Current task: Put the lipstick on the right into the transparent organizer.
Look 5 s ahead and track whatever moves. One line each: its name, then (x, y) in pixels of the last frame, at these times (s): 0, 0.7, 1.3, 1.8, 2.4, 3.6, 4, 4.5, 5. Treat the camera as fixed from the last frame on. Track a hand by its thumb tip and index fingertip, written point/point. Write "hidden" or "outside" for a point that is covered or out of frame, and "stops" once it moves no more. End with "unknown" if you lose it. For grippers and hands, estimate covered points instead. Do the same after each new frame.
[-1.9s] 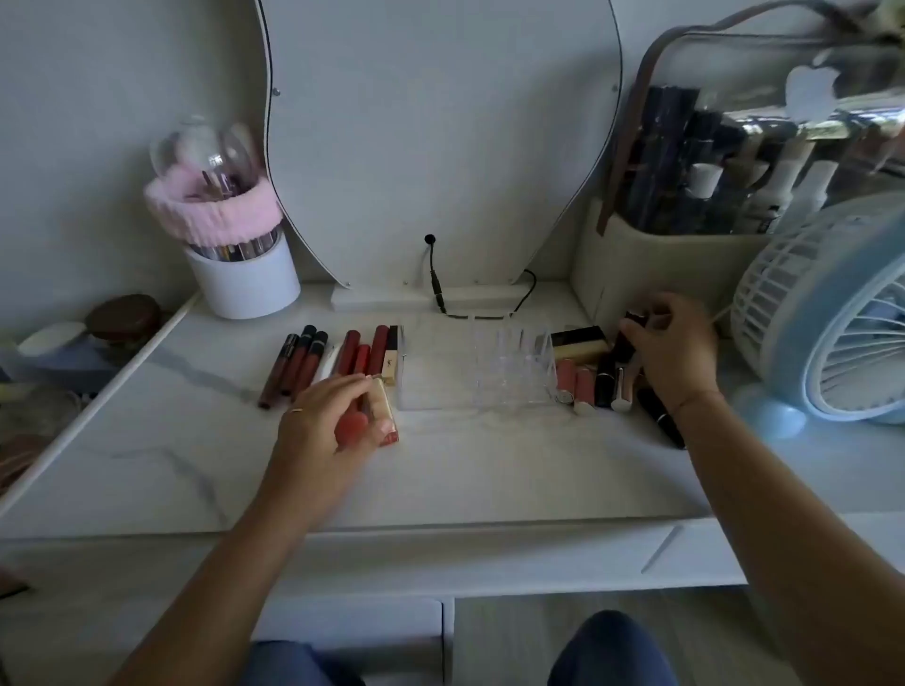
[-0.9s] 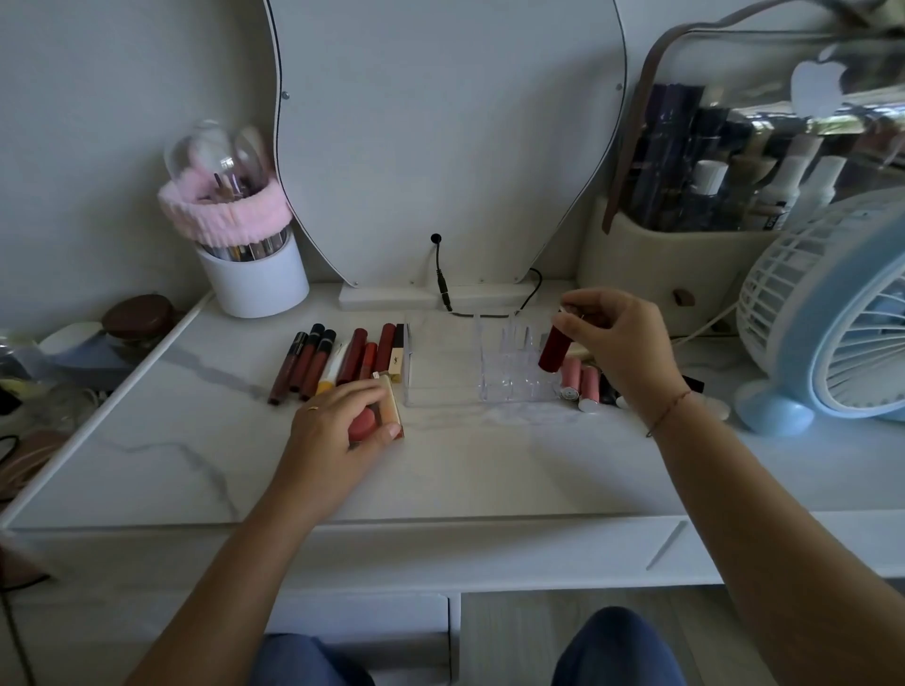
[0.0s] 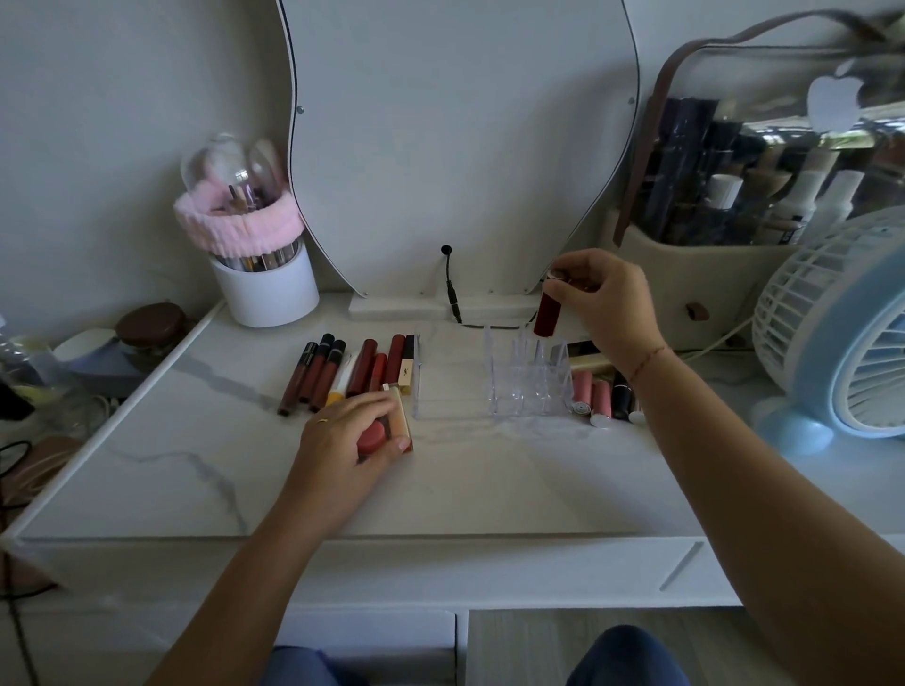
dark red lipstick: (549, 308) (551, 344) stops
square black lipstick: (592, 347) (592, 347) (592, 347) (592, 347) (595, 349) (514, 284) (499, 328) (497, 337) (497, 336)
right hand: (547, 281)/(554, 263) (544, 326)/(543, 306) (614, 344)/(615, 326) (615, 356)/(622, 336) (592, 372)/(596, 344) (522, 268)/(520, 241) (502, 313)/(494, 293) (498, 323)/(492, 302) (591, 363)/(592, 335)

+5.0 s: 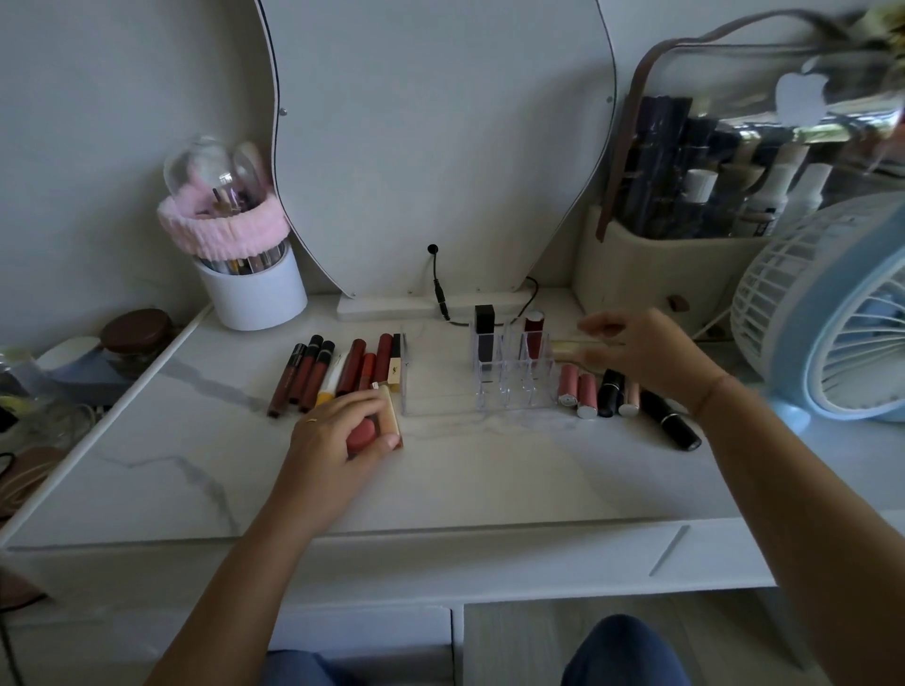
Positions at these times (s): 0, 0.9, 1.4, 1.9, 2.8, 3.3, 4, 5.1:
pink lipstick: (587, 395) (585, 394) (587, 392) (557, 337) (539, 354) stops
pink lipstick: (567, 385) (567, 385) (567, 385) (567, 385) (567, 385) (578, 377) (574, 369) (517, 342)
right hand: (577, 356)/(578, 329) (574, 415)/(578, 391) (583, 406)/(576, 387) (556, 314)/(560, 297) (554, 383)/(557, 340) (560, 404)/(565, 350) (561, 383)/(560, 350) (507, 337)/(514, 324)

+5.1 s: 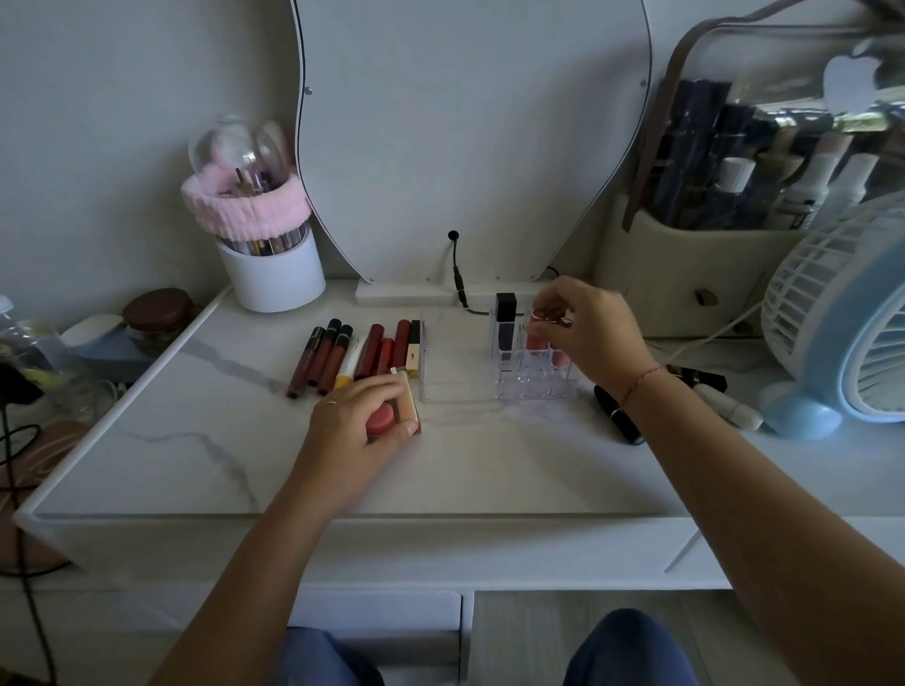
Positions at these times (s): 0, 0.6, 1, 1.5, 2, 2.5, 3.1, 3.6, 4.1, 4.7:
black bullet-shaped lipstick: (619, 416) (619, 416) (630, 425) (548, 276) (523, 285) (522, 306) stops
peach lipstick: hidden hidden hidden hidden hidden hidden (657, 389) (652, 395) (519, 317) (512, 343)
right hand: (528, 326)/(536, 312) (588, 343)/(598, 334) (586, 397)/(596, 391) (548, 251)/(550, 228) (523, 270)/(521, 249) (521, 297)/(517, 284) (633, 316)/(634, 304) (634, 374)/(634, 379) (518, 296)/(520, 277) (505, 320)/(509, 309)

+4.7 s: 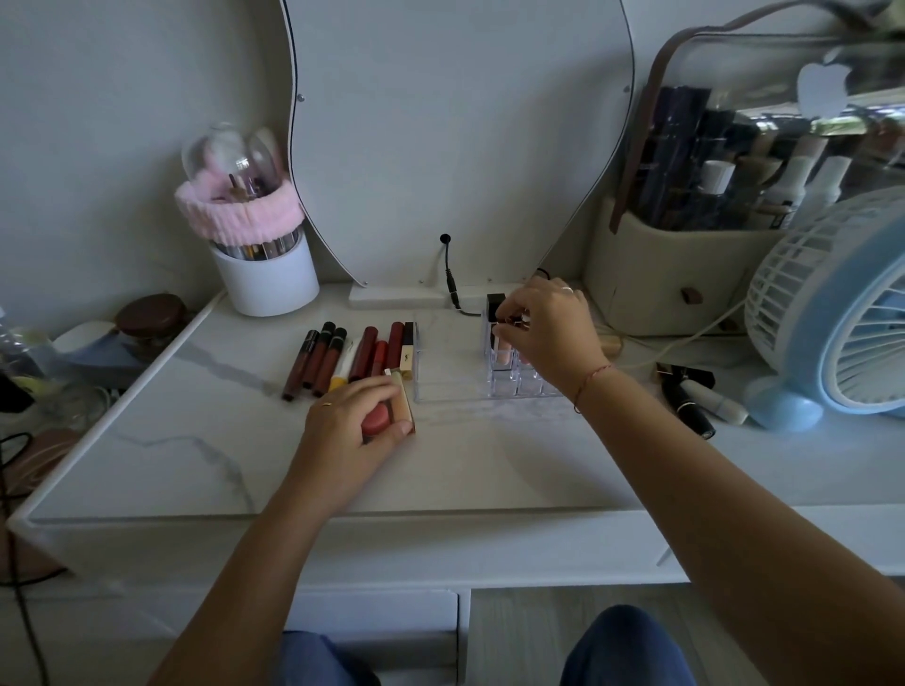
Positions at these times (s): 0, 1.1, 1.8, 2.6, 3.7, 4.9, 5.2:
black and gold lipstick: (687, 375) (669, 351) (569, 346) (555, 361) (556, 371) stops
black bullet-shaped lipstick: (687, 409) (687, 409) (687, 409) hidden (632, 394) (533, 359) (529, 369)
right hand: (497, 320)/(500, 309) (644, 359)/(644, 345) (565, 319)/(572, 304) (561, 346)/(560, 322) (629, 396)/(628, 363) (525, 349)/(531, 327) (538, 340)/(544, 318)

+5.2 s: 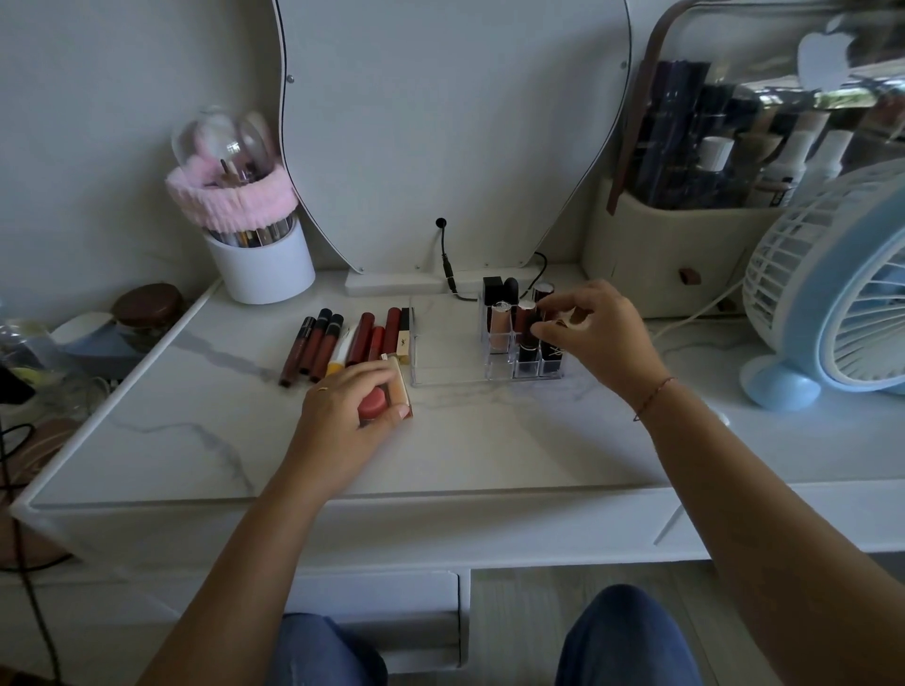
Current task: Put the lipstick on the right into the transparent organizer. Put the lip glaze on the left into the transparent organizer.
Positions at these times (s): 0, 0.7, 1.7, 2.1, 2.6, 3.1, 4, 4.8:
white lipstick: (706, 413) (695, 400) (526, 301) (504, 320) (502, 346) stops
brownish-red lip glaze with black cap: (297, 351) (297, 351) (297, 351) (297, 351) (297, 351) (297, 351) (329, 321) (285, 327)
left hand: (402, 406)/(399, 371) (400, 406)/(401, 373) (404, 407)/(399, 370) (403, 406)/(398, 371) (404, 406)/(399, 371) (402, 404)/(400, 372) (355, 317)/(342, 309) (295, 297)/(290, 293)
right hand: (535, 322)/(540, 300) (682, 410)/(696, 381) (515, 287)/(519, 283) (500, 307)/(505, 298) (501, 320)/(504, 310) (510, 312)/(516, 301) (580, 304)/(560, 314) (577, 302)/(562, 314)

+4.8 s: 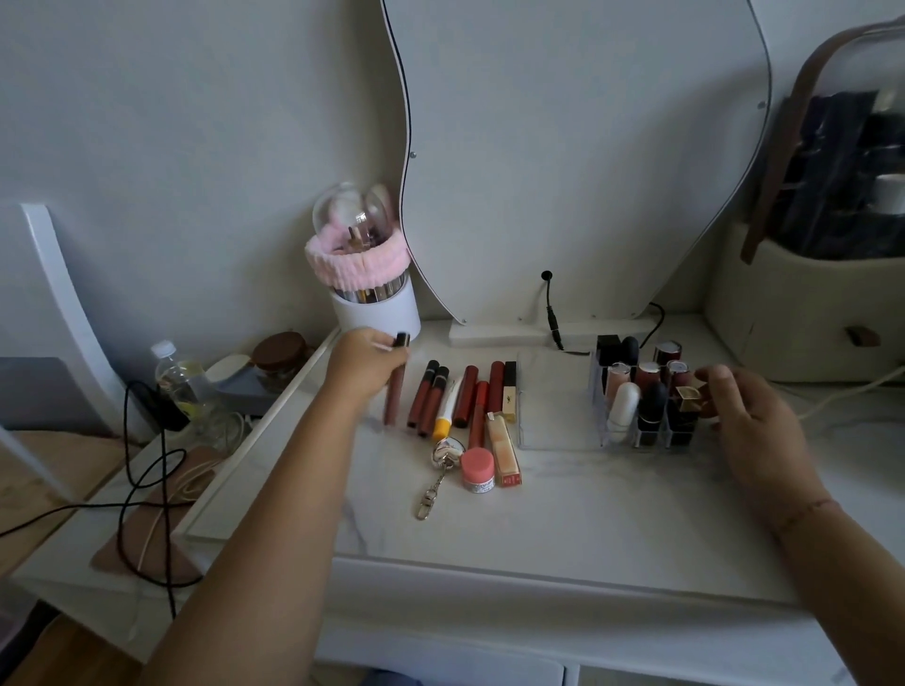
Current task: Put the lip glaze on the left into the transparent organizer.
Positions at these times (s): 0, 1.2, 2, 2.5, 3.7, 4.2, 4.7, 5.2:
brownish-red lip glaze with black cap: (396, 379) (534, 353) stops
red lip glaze with black cap: (423, 395) hidden hidden hidden (406, 395) (502, 299) (559, 320) (551, 352)
left hand: (407, 351)/(402, 347) (539, 333)/(539, 320) (538, 332)/(535, 311) (542, 343)/(535, 318) (416, 377)/(410, 377) (500, 253)/(506, 240) (561, 290)/(561, 270) (562, 326)/(562, 305)
right hand: (714, 366)/(693, 379) (689, 388)/(670, 375) stops

